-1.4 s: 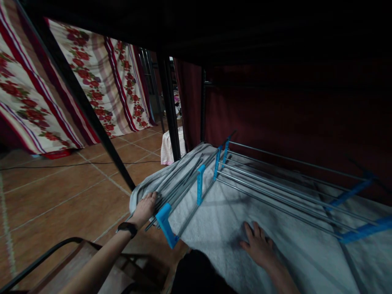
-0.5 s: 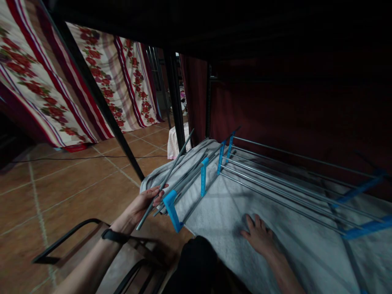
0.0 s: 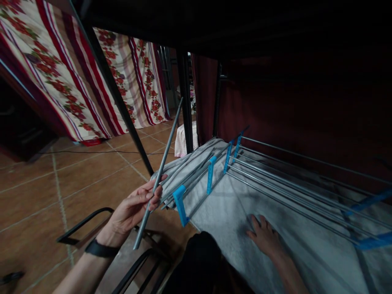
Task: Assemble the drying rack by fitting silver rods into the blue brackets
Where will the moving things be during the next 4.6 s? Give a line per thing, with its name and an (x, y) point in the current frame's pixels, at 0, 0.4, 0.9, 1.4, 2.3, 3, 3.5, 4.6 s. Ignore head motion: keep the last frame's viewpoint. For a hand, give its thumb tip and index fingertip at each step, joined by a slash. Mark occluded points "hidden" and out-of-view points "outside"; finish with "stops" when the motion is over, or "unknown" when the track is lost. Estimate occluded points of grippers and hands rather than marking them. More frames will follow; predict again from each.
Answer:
silver metal rod: (162, 166) (223, 181) (272, 212) (302, 230) (304, 209) (298, 178) (294, 173) (301, 168)
left hand: (154, 197)/(163, 178) (195, 255)/(209, 233) outside/(297, 276) outside (234, 166)/(232, 166) (228, 159)/(222, 152) (229, 159)/(223, 152) (232, 153)/(225, 145)
right hand: (251, 231)/(253, 219) (257, 224)/(255, 216) (274, 204)/(286, 190) (278, 200)/(273, 195) (282, 195)/(282, 195) (281, 167)/(281, 168) (280, 165)/(280, 166) (280, 160)/(279, 162)

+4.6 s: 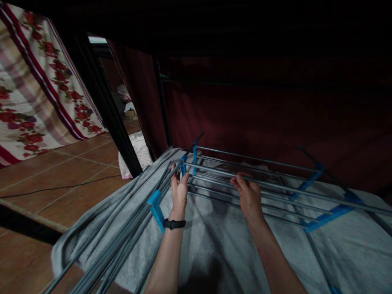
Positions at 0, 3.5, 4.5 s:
silver metal rod: (260, 182) (248, 177) (247, 174)
left hand: (188, 174)/(178, 165) (212, 189)/(203, 175) (349, 201)/(344, 200)
right hand: (239, 176)/(239, 176) (299, 205)/(297, 200) unknown

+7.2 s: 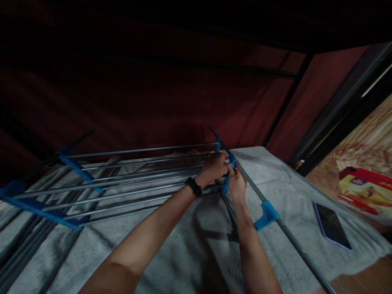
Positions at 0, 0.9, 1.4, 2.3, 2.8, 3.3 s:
left hand: (229, 165)/(228, 160) (159, 223)/(162, 200) unknown
right hand: (230, 166)/(229, 163) (229, 177)/(240, 166) outside/(228, 270) (276, 227)/(270, 206) (217, 222)/(221, 202) (225, 193)/(234, 185)

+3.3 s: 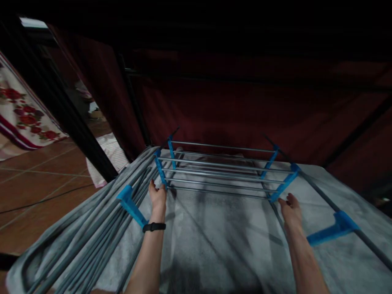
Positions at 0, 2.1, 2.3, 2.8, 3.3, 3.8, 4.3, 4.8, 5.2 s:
silver metal rod: (224, 165) (221, 159) (222, 160) (225, 161) (233, 168) stops
left hand: (164, 184)/(152, 178) (179, 182)/(172, 170) unknown

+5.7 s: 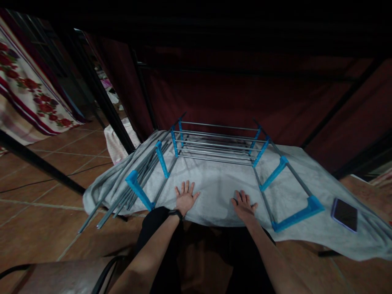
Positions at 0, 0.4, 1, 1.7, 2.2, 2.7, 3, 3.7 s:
right hand: (235, 199)/(237, 192) (236, 201)/(238, 193) (225, 199)/(229, 190) (218, 203)/(221, 194) (214, 203)/(217, 192) (212, 207)/(215, 196) stops

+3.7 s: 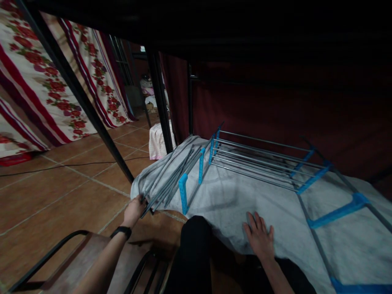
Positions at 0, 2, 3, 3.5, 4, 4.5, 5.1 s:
silver metal rod: (167, 170) (244, 209) (246, 210) (246, 219) (248, 226) (249, 233) (249, 238)
left hand: (145, 199)/(143, 198) (218, 214)/(218, 210) (208, 202)/(210, 203) (210, 206)/(213, 204) (211, 210)/(213, 209) (210, 217)/(213, 216) (208, 221)/(210, 219)
right hand: (248, 229)/(248, 216) (267, 213)/(264, 211) (260, 215)/(262, 215) (265, 229)/(265, 229) (269, 239)/(267, 239) (269, 246)/(269, 244) (268, 248)/(267, 248)

